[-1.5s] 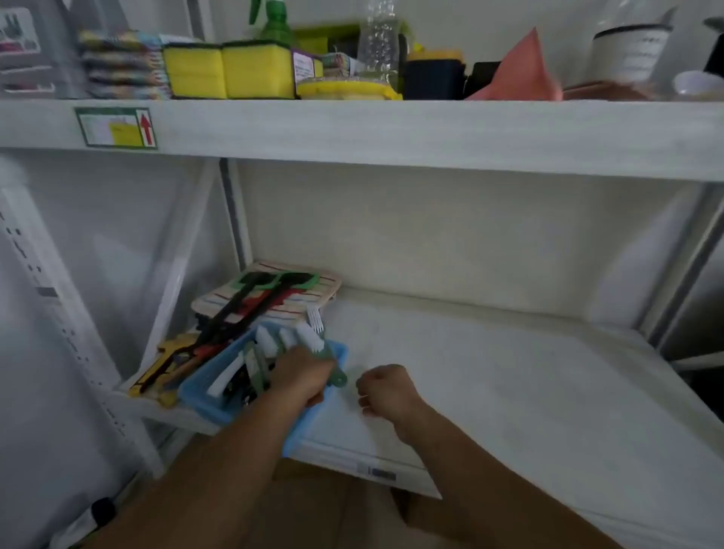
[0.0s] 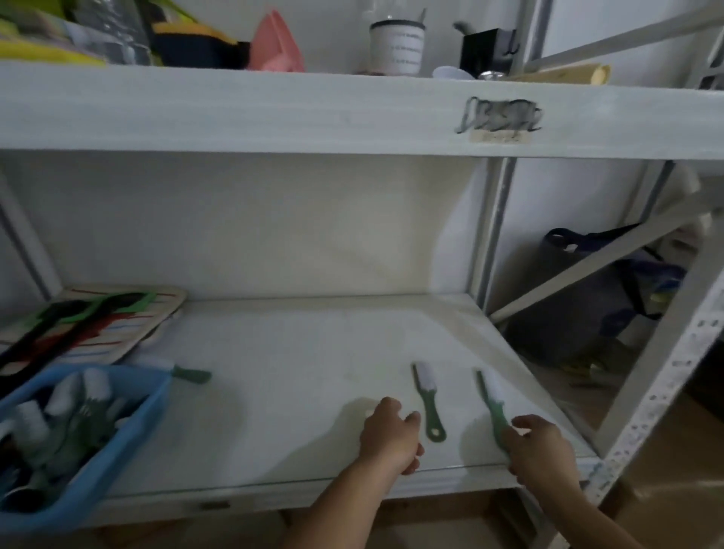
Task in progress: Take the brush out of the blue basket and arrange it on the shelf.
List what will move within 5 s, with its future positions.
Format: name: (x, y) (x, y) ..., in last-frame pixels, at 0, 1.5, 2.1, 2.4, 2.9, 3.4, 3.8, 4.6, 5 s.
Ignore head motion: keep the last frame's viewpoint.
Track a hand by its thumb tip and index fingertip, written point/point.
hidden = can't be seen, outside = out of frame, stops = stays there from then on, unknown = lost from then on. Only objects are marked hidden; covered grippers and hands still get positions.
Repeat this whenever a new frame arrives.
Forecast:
dark green brush: hidden (240, 361) (391, 375) (381, 383) stops
green brush: (175, 369) (297, 342) (472, 382) (465, 381) stops
green brush: hidden hidden hidden hidden hidden hidden hidden (352, 358) (364, 346)
green brush: hidden hidden hidden hidden hidden hidden hidden (453, 345) (439, 348)
left hand: (412, 412)/(404, 405) (230, 387)/(237, 401) (393, 386)/(390, 395) (325, 416)/(331, 408) outside (47, 441)/(24, 448) (59, 433)/(39, 438) (340, 387)/(345, 386) (354, 374)/(353, 374)
right hand: (505, 426)/(512, 423) (301, 376)/(301, 379) (479, 416)/(479, 414) (406, 412)/(399, 398) (101, 425)/(88, 440) (40, 460)/(75, 431) (65, 453)/(67, 438) (471, 360)/(459, 371) (455, 371)/(446, 372)

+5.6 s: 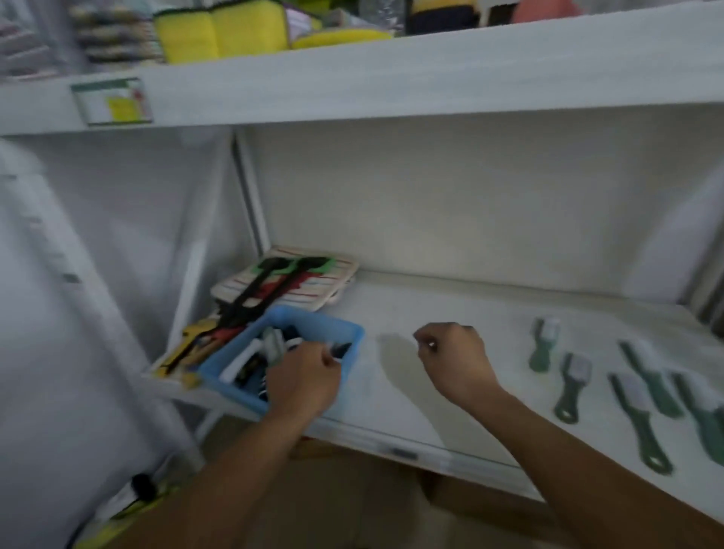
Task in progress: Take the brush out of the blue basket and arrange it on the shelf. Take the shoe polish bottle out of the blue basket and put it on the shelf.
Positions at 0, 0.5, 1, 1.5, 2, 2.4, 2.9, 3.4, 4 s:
green brush: hidden hidden hidden hidden (326, 299) (590, 398) (611, 429) (600, 441) (600, 441)
gray-blue brush: hidden hidden hidden hidden (396, 311) outside outside outside outside
left hand: (326, 354)/(325, 378) (279, 376)/(271, 379) (265, 355)/(259, 366) (259, 356)/(255, 369) (321, 319)/(332, 336) (568, 417)/(586, 434) (602, 426)/(572, 412) (395, 352)/(393, 366) (290, 340)/(282, 344)
right hand: (425, 347)/(415, 343) (296, 391)/(305, 368) (287, 391)/(297, 369) (288, 395)/(298, 363) (411, 334)/(395, 327) outside outside (568, 371)/(555, 360) (315, 345)/(319, 341)

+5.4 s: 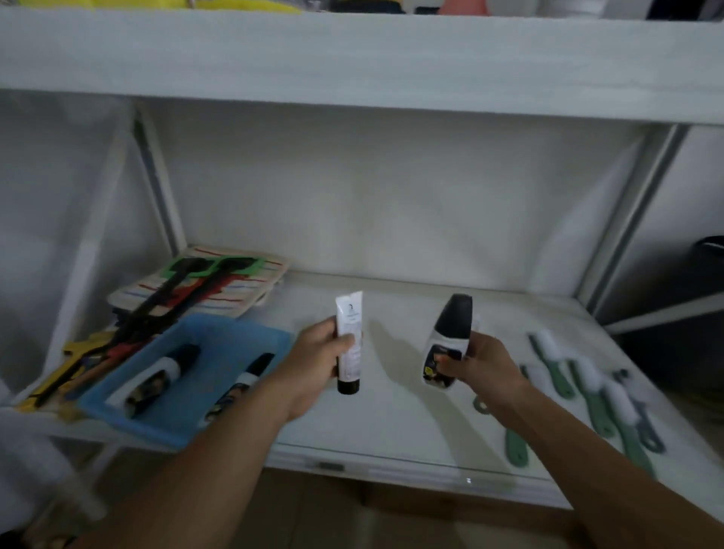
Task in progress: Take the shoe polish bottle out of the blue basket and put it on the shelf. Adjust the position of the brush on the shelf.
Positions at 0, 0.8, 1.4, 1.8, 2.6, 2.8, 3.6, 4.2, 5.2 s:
dark green brush: (482, 403) (482, 403) (482, 403) (482, 403) (482, 403) (482, 403) (482, 403) (482, 403) (513, 335)
green brush: (551, 363) (551, 363) (551, 363) (551, 363) (551, 363) (551, 363) (551, 363) (551, 363) (550, 336)
black and gold shoe polish tube: (350, 342) (398, 368) stops
white shoe polish bottle with black cap: (448, 342) (454, 371) stops
white shoe polish bottle with black cap: (155, 381) (155, 381) (176, 357) (181, 359) (377, 291) (393, 315) (398, 322) stops
white shoe polish bottle with black cap: (236, 391) (236, 391) (224, 408) (215, 405) (442, 289) (434, 318) stops
left hand: (350, 340)/(361, 326) (394, 387)/(366, 334) (157, 371)/(159, 358) (171, 379)/(180, 375) (381, 315)/(375, 295) (390, 336)/(390, 318) (526, 416)/(541, 418) (601, 461)/(589, 420) (532, 348)/(516, 352)
right hand: (440, 369)/(437, 348) (490, 375)/(497, 321) (222, 377)/(225, 372) (191, 401)/(223, 369) (433, 301)/(437, 286) (425, 331)/(430, 314) (671, 417)/(663, 401) (622, 440)/(606, 413) (568, 377)/(559, 353)

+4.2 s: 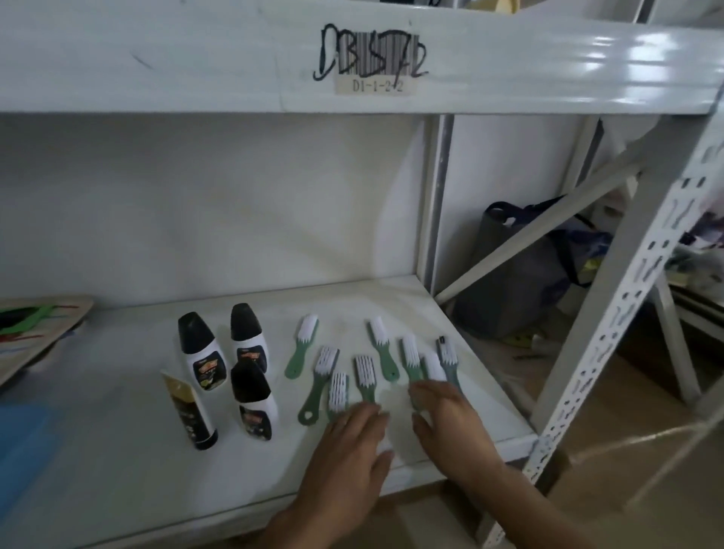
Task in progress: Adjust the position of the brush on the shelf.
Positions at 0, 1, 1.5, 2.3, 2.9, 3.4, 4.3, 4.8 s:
dark green brush: (365, 381) (365, 381) (365, 381) (365, 381) (365, 381) (370, 379) (370, 408) (370, 408)
green brush: (434, 369) (434, 369) (434, 369) (434, 369) (405, 385) (419, 402) stops
dark green brush: (318, 385) (348, 328) (344, 337) (344, 337) (344, 337) (344, 337) (351, 326) (352, 322)
green brush: (413, 361) (413, 361) (419, 388) (410, 331) (410, 333) (410, 333) (410, 333) (406, 329)
green brush: (301, 346) (301, 346) (306, 336) (322, 322) stops
green brush: (382, 349) (377, 322) stops
left hand: (393, 446)/(389, 405) (356, 340)/(349, 346) (333, 359)/(330, 360) (337, 342)/(330, 332) (333, 411)/(330, 380) (398, 435)/(396, 396) (347, 343)/(347, 340) (348, 339)/(343, 329)
right hand: (417, 415)/(408, 391) (389, 360)/(385, 336) (411, 363)/(403, 348) (422, 322)/(423, 301) (423, 421)/(402, 394) (446, 395)/(438, 366) (432, 347)/(429, 347) (406, 334)/(415, 337)

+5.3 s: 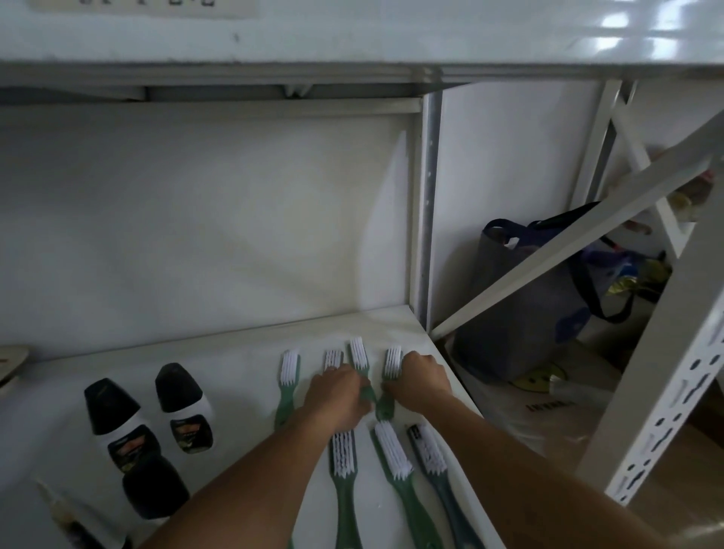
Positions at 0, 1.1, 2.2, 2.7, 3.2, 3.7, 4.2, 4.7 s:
dark green brush: (345, 484) (345, 484) (345, 484) (345, 484) (346, 473) (347, 478) (353, 478) (351, 499)
green brush: (405, 484) (405, 484) (385, 458) (384, 456) (397, 498) (397, 498) (389, 470) (383, 474)
dark green brush: (333, 362) (335, 379) stops
green brush: (389, 379) (403, 370) stops
green brush: (286, 387) (287, 370) (288, 392) stops
green brush: hidden hidden (274, 474) (285, 471) (289, 490) stops
gray-blue brush: (442, 482) (442, 482) (442, 482) (442, 482) (436, 488) (438, 495) outside outside
left hand: (370, 400)/(369, 399) (333, 404)/(331, 402) (299, 507)/(280, 443) (303, 522)/(299, 453) outside/(376, 517) outside/(377, 506) outside/(385, 512) outside/(327, 504)
right hand: (387, 384)/(402, 377) (368, 395)/(370, 391) (387, 469)/(382, 429) (398, 484)/(382, 434) (443, 477)/(444, 462) (431, 465)/(441, 440) (398, 498)/(401, 478) (351, 515)/(361, 476)

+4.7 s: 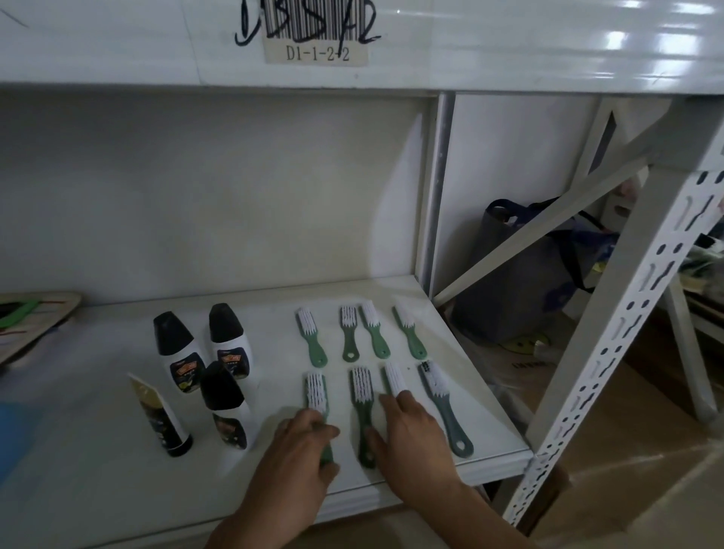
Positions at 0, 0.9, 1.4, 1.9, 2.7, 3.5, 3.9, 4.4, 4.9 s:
green brush: (395, 383) (401, 410) stops
green brush: (409, 331) (409, 331) (409, 331) (409, 331) (409, 331) (408, 316) (407, 308) (409, 327) (407, 331)
green brush: (311, 336) (311, 336) (306, 325) (310, 326) (310, 325) (309, 315) (309, 315) (311, 338) (311, 338)
green brush: (318, 408) (322, 432) stops
left hand: (342, 455)/(346, 416) (322, 376)/(328, 357) (324, 350)/(318, 357) (321, 351)/(317, 353) (324, 350)/(321, 351) (330, 336)/(333, 328) (331, 334)/(334, 329) (336, 402)/(346, 403) (334, 477)/(341, 458)
right hand: (366, 421)/(373, 397) (371, 366)/(359, 361) (356, 354)/(351, 355) (358, 356)/(351, 357) (364, 350)/(349, 342) (378, 336)/(386, 327) (382, 331)/(391, 324) (414, 344)/(427, 335) (466, 422)/(477, 403)

